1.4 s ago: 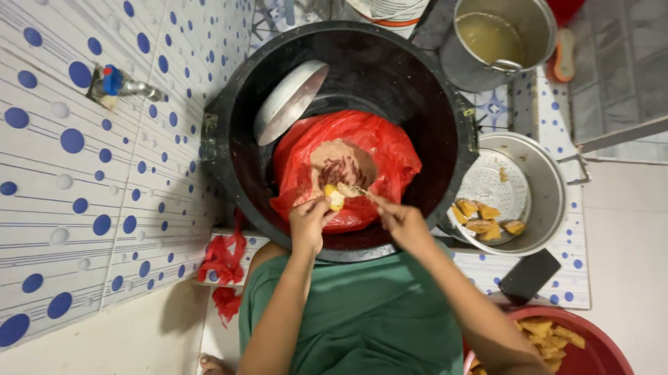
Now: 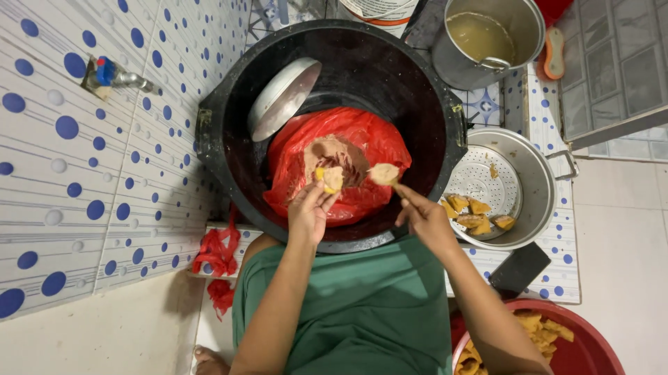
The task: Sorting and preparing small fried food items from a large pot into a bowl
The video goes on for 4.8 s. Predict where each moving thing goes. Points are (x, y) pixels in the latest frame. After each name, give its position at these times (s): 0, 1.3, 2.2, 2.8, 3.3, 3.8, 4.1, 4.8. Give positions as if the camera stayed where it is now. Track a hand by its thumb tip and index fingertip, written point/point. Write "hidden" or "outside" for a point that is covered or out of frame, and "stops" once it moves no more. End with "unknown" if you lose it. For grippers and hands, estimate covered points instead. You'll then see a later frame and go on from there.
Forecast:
small gold spoon: (390, 179) (372, 204) (384, 200) (398, 193) (465, 212) (520, 196) (573, 313) (526, 347)
fried tofu piece: (329, 179) (349, 192) (345, 194) (368, 221) (450, 212) (486, 207) (503, 205) (503, 205)
left hand: (324, 182)/(322, 183) (345, 194)/(342, 186) (338, 194)/(336, 186) (363, 219)/(366, 215) (389, 217)/(401, 219) (378, 224)/(382, 218) (361, 227)/(369, 224) (372, 245)/(379, 239)
right hand: (405, 204)/(394, 187) (388, 217)/(379, 205) (405, 217)/(389, 204) (401, 216)/(395, 197) (460, 221)/(469, 205) (503, 224)/(530, 209) (537, 308)/(545, 308) (494, 333)/(497, 331)

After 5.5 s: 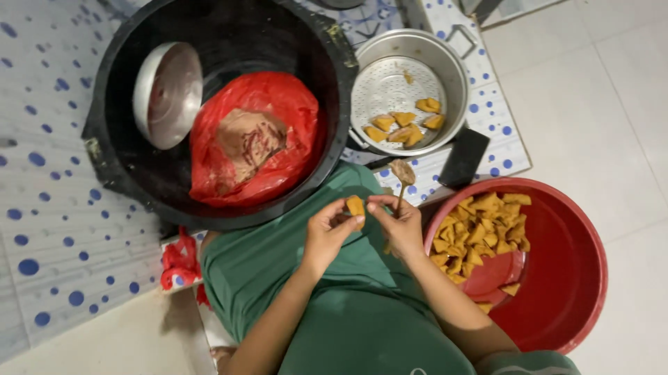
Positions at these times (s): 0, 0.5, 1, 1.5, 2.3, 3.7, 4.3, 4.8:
small gold spoon: (403, 183) (368, 187) (361, 189) (353, 199) (371, 201) (332, 193) (332, 196) (330, 198)
fried tofu piece: (355, 206) (346, 216) (346, 218) (352, 197) (322, 180) (326, 193) (332, 202) (340, 223)
left hand: (363, 219)/(353, 199) (342, 219)/(340, 212) (337, 218)/(335, 215) (339, 201)/(339, 197) (307, 195)/(307, 191) (314, 199)/(307, 189) (318, 206)/(316, 195) (328, 221)/(334, 214)
right hand: (366, 207)/(371, 198) (349, 214)/(352, 211) (347, 214)/(347, 211) (363, 214)/(358, 199) (386, 217)/(376, 203) (354, 202)/(341, 201) (358, 203)/(344, 201) (342, 237)/(332, 210)

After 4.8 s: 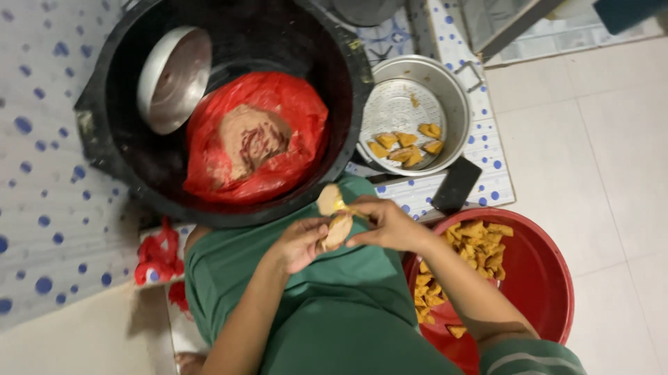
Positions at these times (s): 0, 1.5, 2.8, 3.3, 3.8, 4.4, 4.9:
small gold spoon: (340, 205) (478, 250) (495, 267) (386, 194) (358, 205) (330, 201) (298, 150)
fried tofu piece: (336, 231) (375, 126) stops
fried tofu piece: hidden hidden hidden (358, 216) (328, 233) (314, 226) (278, 185)
left hand: (330, 228)/(336, 221) (313, 208)/(320, 203) (317, 223)/(323, 213) (359, 241)/(348, 210) (322, 238)/(322, 217) (307, 223)/(303, 217) (274, 190)/(271, 184)
right hand: (348, 245)/(341, 217) (452, 252)/(458, 247) (466, 253)/(469, 260) (357, 222)/(367, 211) (332, 232)/(338, 221) (325, 224)/(322, 216) (296, 175)/(299, 164)

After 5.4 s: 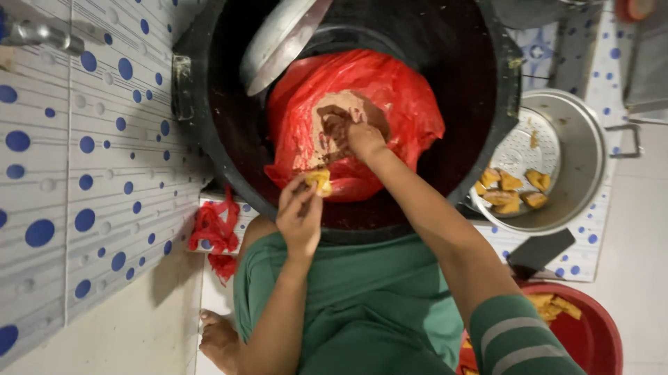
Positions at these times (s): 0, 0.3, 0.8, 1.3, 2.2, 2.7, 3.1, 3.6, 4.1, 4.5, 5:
small gold spoon: hidden hidden hidden hidden (378, 192) (396, 232) (445, 240) (431, 328) (437, 317) (454, 323) (446, 314)
fried tofu piece: (318, 182) (320, 181) (317, 180) (317, 181) (349, 199) (375, 229) (357, 218) (385, 242) (406, 274) (398, 280) (398, 269)
left hand: (319, 192)/(314, 184) (321, 192)/(316, 183) (318, 190)/(312, 182) (318, 190)/(313, 182) (340, 197)/(338, 191) (358, 226)/(362, 224) (343, 225)/(342, 220) (371, 252)/(366, 243) (399, 286)/(392, 277) (393, 289)/(387, 275) (390, 275)/(387, 260)
right hand: (352, 134)/(353, 138) (343, 134)/(343, 137) (345, 135)/(347, 141) (339, 146)/(340, 153) (404, 212)/(397, 218) (428, 260)/(413, 243) (464, 273)/(453, 255) (464, 353)/(442, 338) (469, 341)/(447, 322) (488, 352)/(467, 330) (480, 341)/(458, 321)

